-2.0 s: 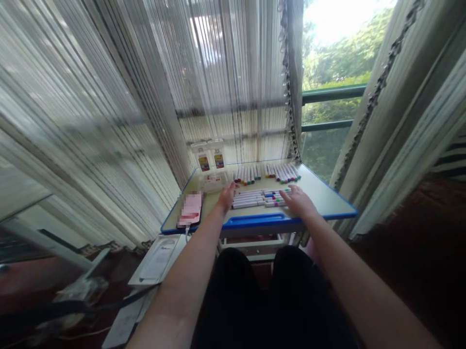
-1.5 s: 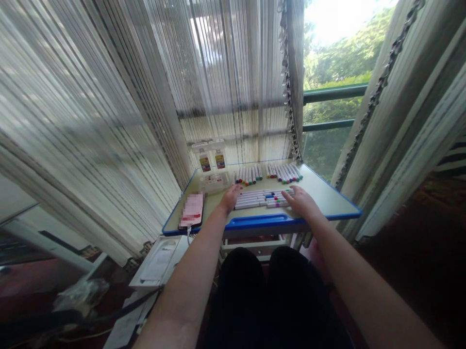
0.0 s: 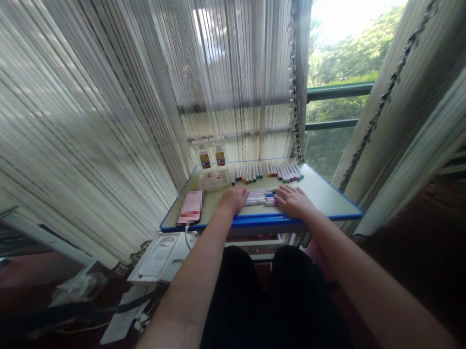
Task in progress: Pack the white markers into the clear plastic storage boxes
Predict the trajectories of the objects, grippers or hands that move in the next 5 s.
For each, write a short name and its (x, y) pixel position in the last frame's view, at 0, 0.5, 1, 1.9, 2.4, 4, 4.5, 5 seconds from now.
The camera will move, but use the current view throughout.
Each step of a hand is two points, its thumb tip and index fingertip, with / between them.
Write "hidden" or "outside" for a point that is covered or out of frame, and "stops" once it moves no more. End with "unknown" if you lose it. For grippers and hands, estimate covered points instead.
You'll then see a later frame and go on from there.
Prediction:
clear plastic hinged storage box: (215, 180) (215, 180) (215, 180) (215, 180) (215, 180) (212, 183) (212, 180) (204, 169)
left hand: (249, 192)/(247, 193) (255, 202)/(255, 196) (252, 199)/(252, 194) (252, 193)/(249, 194) (254, 193)/(247, 191) (204, 178)/(202, 183) (200, 176)/(199, 174) (190, 146)/(193, 149)
right hand: (276, 198)/(275, 191) (277, 193)/(274, 187) (277, 193)/(274, 187) (276, 194)/(275, 187) (277, 194)/(277, 186) (222, 184)/(221, 177) (227, 178)/(226, 168) unknown

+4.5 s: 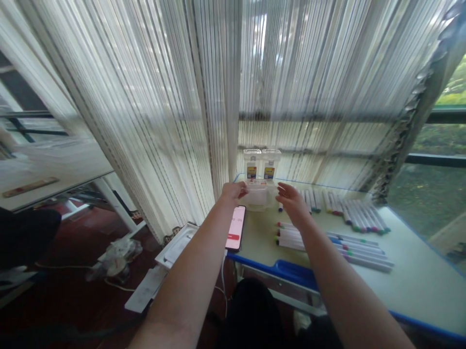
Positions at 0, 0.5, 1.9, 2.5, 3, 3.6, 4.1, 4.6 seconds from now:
clear plastic hinged storage box: (260, 195) (264, 189) (327, 225) (318, 200) (303, 198) (299, 196) (303, 199) (296, 199)
left hand: (246, 186)/(246, 184) (252, 157)/(253, 161) (282, 190)/(295, 192) (275, 199)/(284, 188) (269, 194)/(273, 184) (270, 192)/(273, 186) (272, 193)/(280, 191) (265, 194)/(271, 192)

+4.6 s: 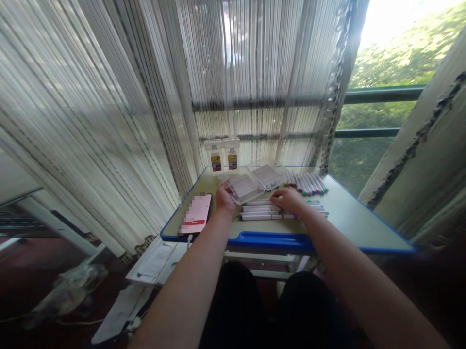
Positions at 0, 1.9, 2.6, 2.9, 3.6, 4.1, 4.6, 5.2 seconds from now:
clear plastic hinged storage box: (256, 182) (272, 193) (279, 198) (279, 204) (283, 221) (280, 222) (282, 216) (283, 219)
white marker with pink ends: (261, 202) (270, 185) (260, 190) (256, 198) (260, 194) stops
left hand: (228, 183)/(233, 180) (241, 181)/(249, 179) (248, 182)/(256, 180) (248, 185)/(257, 183) (264, 191)/(274, 184) (262, 191)/(272, 185) (266, 185)/(271, 184) (267, 190)/(273, 187)
right hand: (271, 198)/(271, 201) (288, 177)/(290, 174) (268, 174)/(268, 172) (264, 180)/(268, 182) (274, 176)/(285, 188) (274, 181)/(276, 183) stops

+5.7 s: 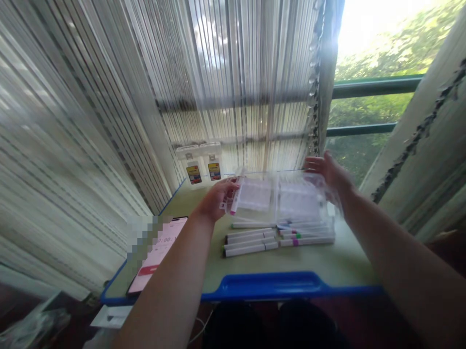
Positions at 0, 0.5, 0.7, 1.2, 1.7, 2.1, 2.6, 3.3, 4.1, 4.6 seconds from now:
clear plastic hinged storage box: (276, 199) (271, 165) (274, 170) (248, 174) (240, 173) (238, 174) (233, 173) (242, 174) (252, 176) (253, 176)
white marker with pink ends: (237, 196) (252, 186) (270, 194) (254, 197) (247, 197) (246, 198) (243, 195) (251, 199) (255, 201) (254, 204)
white marker with green ends: (253, 225) (253, 225) (253, 225) (253, 225) (254, 224) (254, 224) (256, 207) (259, 202) (262, 194) (255, 200)
left hand: (240, 188)/(244, 183) (251, 185)/(249, 181) (240, 175)/(251, 182) (228, 175)/(237, 178) (221, 175)/(230, 178) (220, 173)/(229, 180) (214, 171)/(223, 179) (222, 172)/(230, 186) (231, 175)/(237, 189) (232, 174)/(239, 190)
right hand: (325, 152)/(308, 162) (278, 179)/(274, 181) (288, 174)/(286, 179) (279, 190)/(275, 196) (266, 226)/(268, 226) (267, 222)/(267, 223) (272, 207)/(272, 208) unknown

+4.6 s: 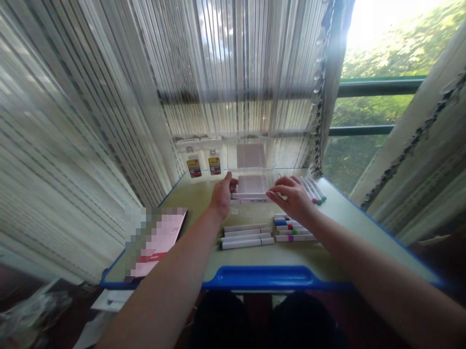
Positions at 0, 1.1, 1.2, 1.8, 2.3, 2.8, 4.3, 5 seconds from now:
clear plastic hinged storage box: (251, 172) (239, 169) (242, 170) (239, 167) (242, 171) (239, 169) (242, 171) (246, 171)
white marker with green ends: (252, 195) (272, 175) (279, 183) (275, 197) (271, 205) (265, 202) (292, 167) (264, 186)
left hand: (230, 169)/(237, 185) (220, 166)/(227, 182) (222, 166)/(229, 182) (219, 165)/(226, 180) (225, 167)/(229, 181) (220, 166)/(226, 181) (225, 170)/(231, 183) (228, 170)/(233, 183)
right hand: (267, 193)/(267, 196) (291, 169)/(293, 170) (295, 165)/(296, 169) (268, 200)/(266, 200) (281, 202)/(273, 201) (282, 203)/(276, 202) (296, 167)/(296, 166) (273, 187)/(272, 184)

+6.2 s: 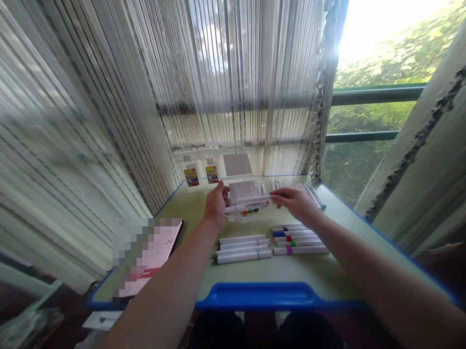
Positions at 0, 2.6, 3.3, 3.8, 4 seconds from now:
clear plastic hinged storage box: (240, 179) hidden (245, 177) (249, 176) (250, 174)

